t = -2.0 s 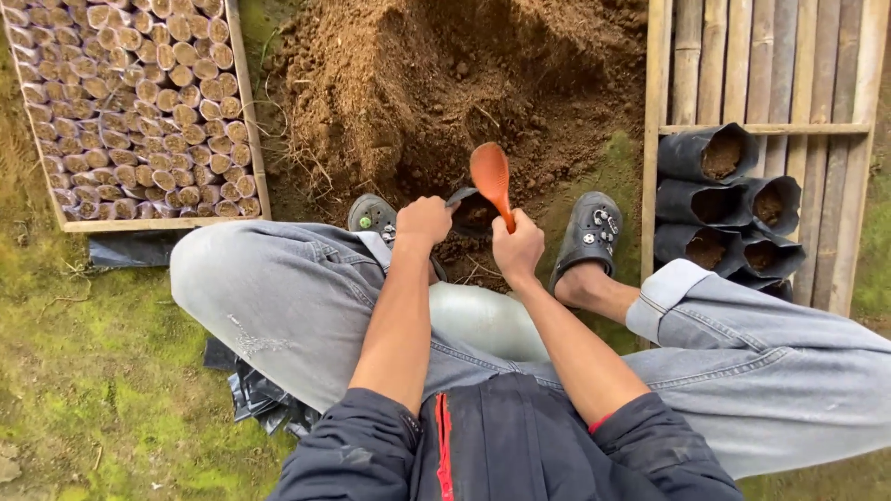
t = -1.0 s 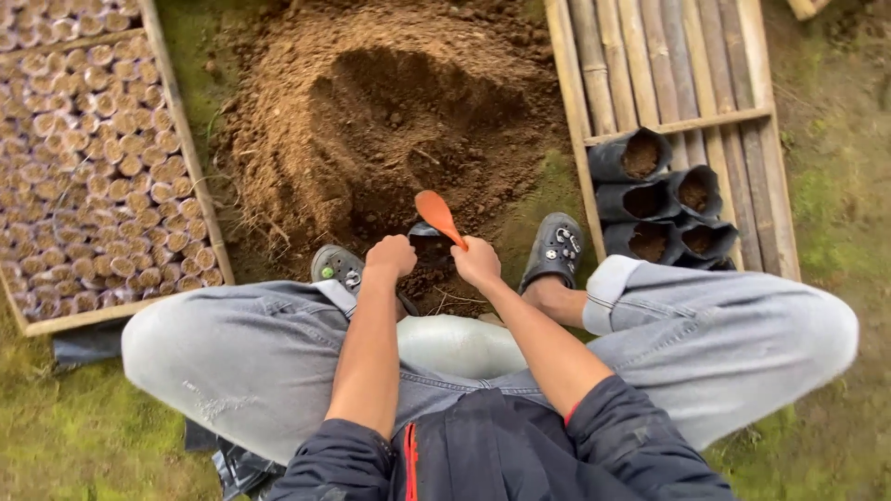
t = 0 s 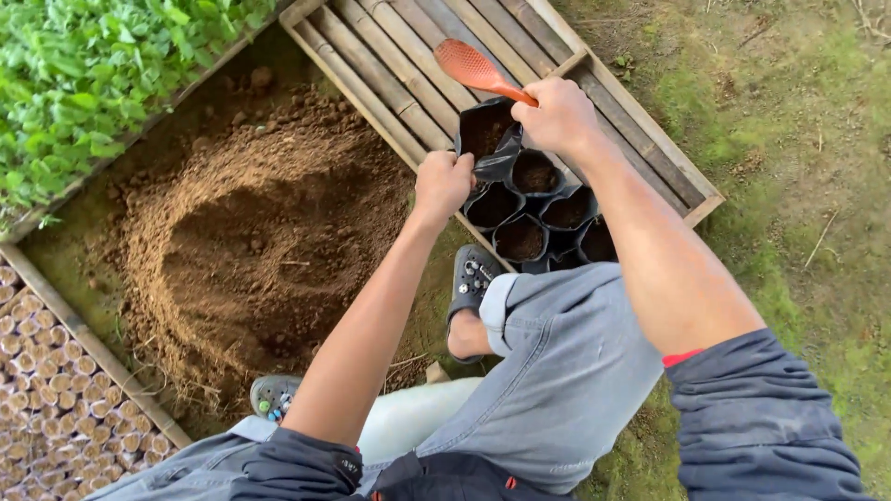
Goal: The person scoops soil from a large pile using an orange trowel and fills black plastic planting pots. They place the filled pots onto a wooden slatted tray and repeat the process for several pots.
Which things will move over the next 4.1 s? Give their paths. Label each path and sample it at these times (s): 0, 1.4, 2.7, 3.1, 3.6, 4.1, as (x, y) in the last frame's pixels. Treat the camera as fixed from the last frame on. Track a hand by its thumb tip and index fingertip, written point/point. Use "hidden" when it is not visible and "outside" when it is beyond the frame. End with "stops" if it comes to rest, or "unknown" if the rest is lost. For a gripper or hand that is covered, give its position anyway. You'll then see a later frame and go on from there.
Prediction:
orange plastic scoop: (476, 71) (520, 112) (511, 117) (505, 118) (497, 99) (300, 127)
black plastic planting pot: (489, 135) (504, 143) (509, 147) (505, 147) (501, 141) hidden
left hand: (466, 157)/(473, 187) (488, 160)/(476, 166) (484, 150)/(482, 158) (482, 151)/(476, 155) (474, 131)/(459, 133) (341, 182)/(329, 181)
right hand: (522, 113)/(538, 122) (531, 136)/(541, 137) (537, 133)/(541, 142) (527, 136)/(538, 142) (505, 119)/(519, 129) (340, 125)/(365, 157)

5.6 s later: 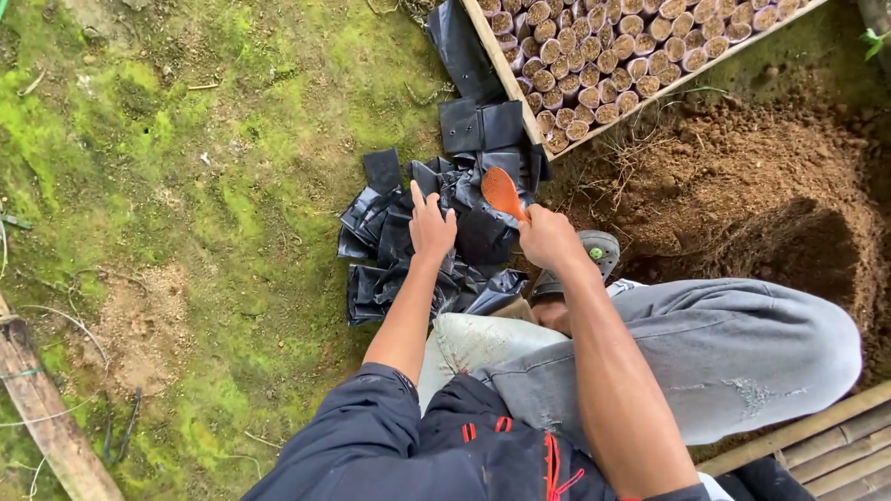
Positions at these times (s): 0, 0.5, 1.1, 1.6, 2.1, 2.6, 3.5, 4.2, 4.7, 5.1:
orange plastic scoop: (503, 195) (500, 189) (497, 186) (501, 183) (506, 182) (540, 148) outside outside outside outside
black plastic planting pot: hidden hidden hidden hidden (423, 182) (445, 142) outside outside outside outside
flat folded black plastic bag: (461, 125) (461, 125) (459, 124) (456, 155) (456, 155) hidden hidden hidden hidden hidden
left hand: (450, 212)/(438, 199) (477, 166)/(468, 163) (462, 151)/(455, 146) (431, 216)/(427, 214) (428, 204)/(434, 213) (479, 170)/(483, 168) (890, 298)/(884, 288) (723, 465)/(733, 467) outside outside
right hand: (520, 224)/(522, 222) (516, 219)/(521, 215) (515, 215)/(517, 213) (518, 216)/(521, 212) (520, 217)/(525, 211) (544, 193)/(552, 187) outside outside outside outside

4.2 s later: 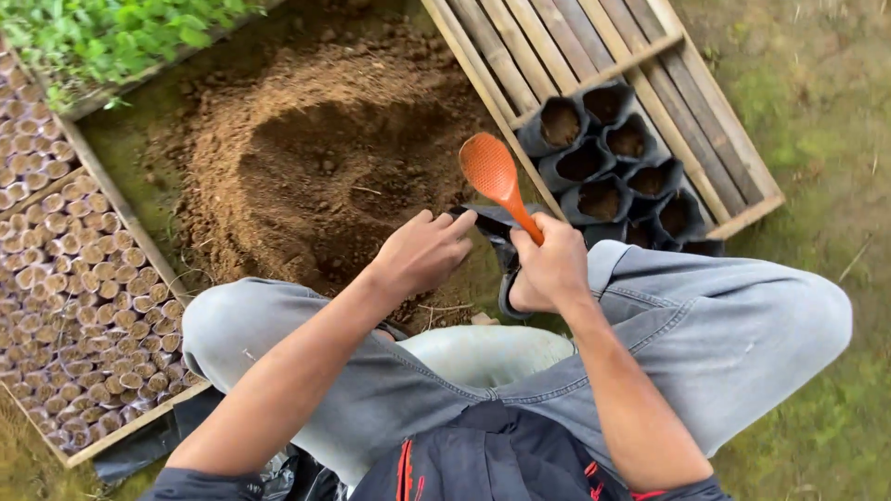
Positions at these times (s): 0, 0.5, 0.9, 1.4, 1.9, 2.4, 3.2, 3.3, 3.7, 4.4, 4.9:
orange plastic scoop: (494, 175) (625, 192) (585, 215) (567, 185) (369, 166) (328, 179) (332, 174) (328, 180) (332, 175) (336, 183) (442, 213)
black plastic planting pot: (493, 230) (589, 236) (575, 250) (550, 226) (383, 217) (348, 227) (362, 226) (369, 231) (373, 239) (363, 237) (316, 218)
left hand: (454, 259)/(455, 249) (540, 261)/(540, 258) (542, 265)/(540, 266) (517, 243)/(498, 249) (364, 218)/(348, 243) (326, 261)/(340, 223) (341, 253)/(354, 233) (359, 258)/(360, 235) (342, 236)/(350, 231) (332, 254)/(348, 248) (293, 244)/(295, 225)
right hand: (519, 235)/(523, 239) (639, 243)/(637, 257) (607, 258)/(599, 264) (585, 232)/(589, 245) (423, 225)/(426, 229) (377, 224)/(378, 227) (389, 224)/(379, 218) (390, 227)/(382, 225) (382, 224)/(376, 233) (375, 224)/(380, 226) (464, 226)/(462, 230)

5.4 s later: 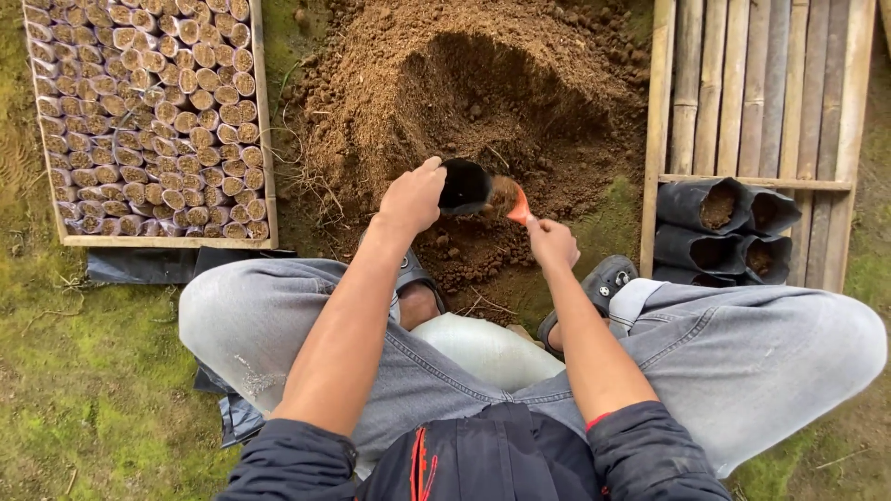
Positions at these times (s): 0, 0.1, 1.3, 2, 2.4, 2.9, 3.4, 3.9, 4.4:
orange plastic scoop: (511, 202) (520, 192) (506, 205) (506, 170) (538, 176) (505, 189) (501, 195) (489, 190) (519, 205)
black plastic planting pot: (464, 186) (468, 188) (468, 193) (471, 191) (475, 200) (460, 200) (458, 205) (456, 206) (464, 213)
left hand: (426, 206)/(439, 173) (433, 206)/(444, 173) (435, 211)/(438, 194) (443, 201)/(442, 187) (446, 203)/(447, 196) (455, 221)/(442, 207) (450, 247)/(453, 212) (442, 239)/(447, 204) (443, 240)/(456, 213)
right hand: (527, 217)/(524, 231) (539, 204)/(534, 219) (516, 224)/(515, 223) (532, 190)/(532, 197) (555, 208)/(549, 209) (516, 207)/(512, 207) (522, 216)/(511, 220) (522, 202)/(524, 195) (534, 226)/(531, 227)

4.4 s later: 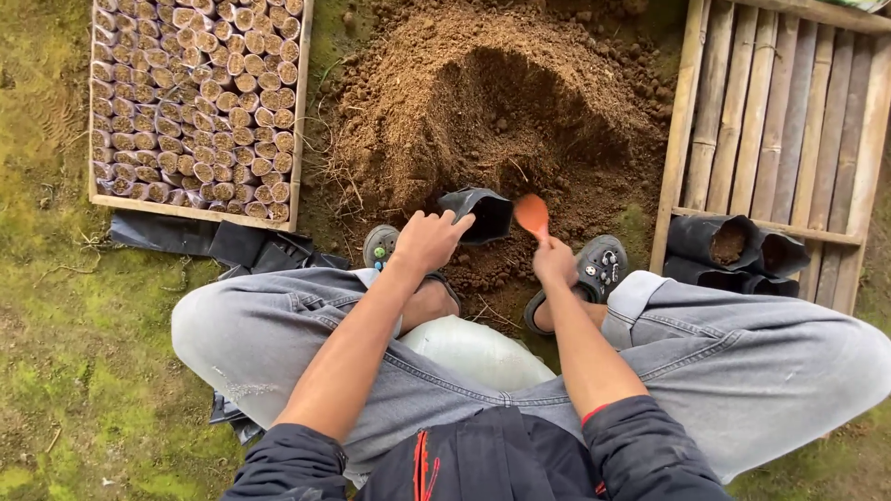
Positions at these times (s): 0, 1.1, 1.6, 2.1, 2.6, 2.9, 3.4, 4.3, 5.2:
orange plastic scoop: (532, 217) (500, 192) (473, 199) (533, 222) (513, 212) (495, 190) (512, 175) (500, 197) (564, 197)
black plastic planting pot: (479, 216) (460, 227) (462, 215) (459, 227) (466, 228) (463, 214) stops
left hand: (455, 239)/(471, 215) (446, 238)/(447, 207) (448, 231)/(439, 189) (438, 235)/(442, 205) (438, 241)/(449, 218) (433, 231)/(442, 197) (427, 231)/(434, 197) stops
right hand: (545, 239)/(542, 240) (527, 213)/(523, 215) (507, 214)/(508, 208) (542, 246)/(539, 246) (527, 225)/(521, 231) (517, 204)/(517, 213) (529, 204)/(532, 199) (517, 210)/(516, 222) (550, 234)/(562, 221)

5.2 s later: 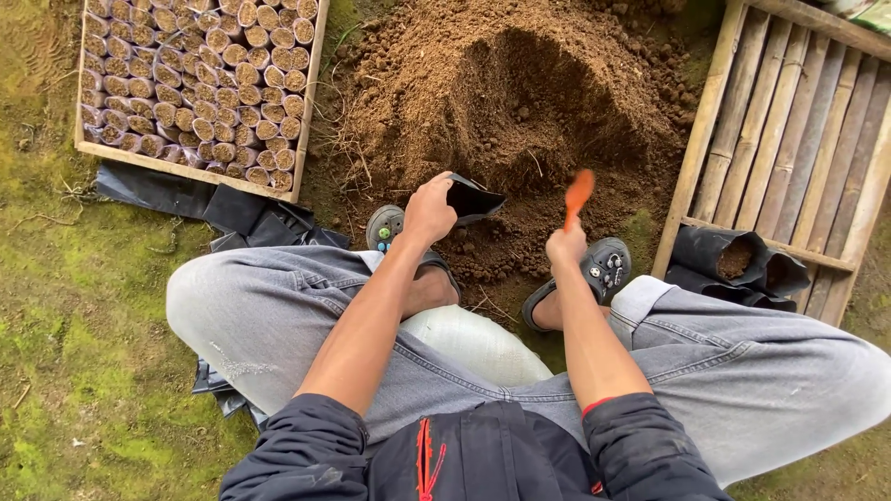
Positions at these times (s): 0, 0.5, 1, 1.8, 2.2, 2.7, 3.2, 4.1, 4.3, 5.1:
orange plastic scoop: (578, 195) (542, 207) (521, 182) (519, 196) (523, 208) (514, 177) (580, 172) (512, 202) (512, 180) (544, 194)
right hand: (559, 231)/(572, 219) (545, 233)/(543, 228) (535, 202)/(531, 205) (537, 215)/(537, 209) (529, 229)/(528, 225) (541, 199)/(536, 199) (572, 216)/(583, 199) (533, 225)/(527, 223) (532, 202)/(526, 208) (551, 224)/(544, 219)

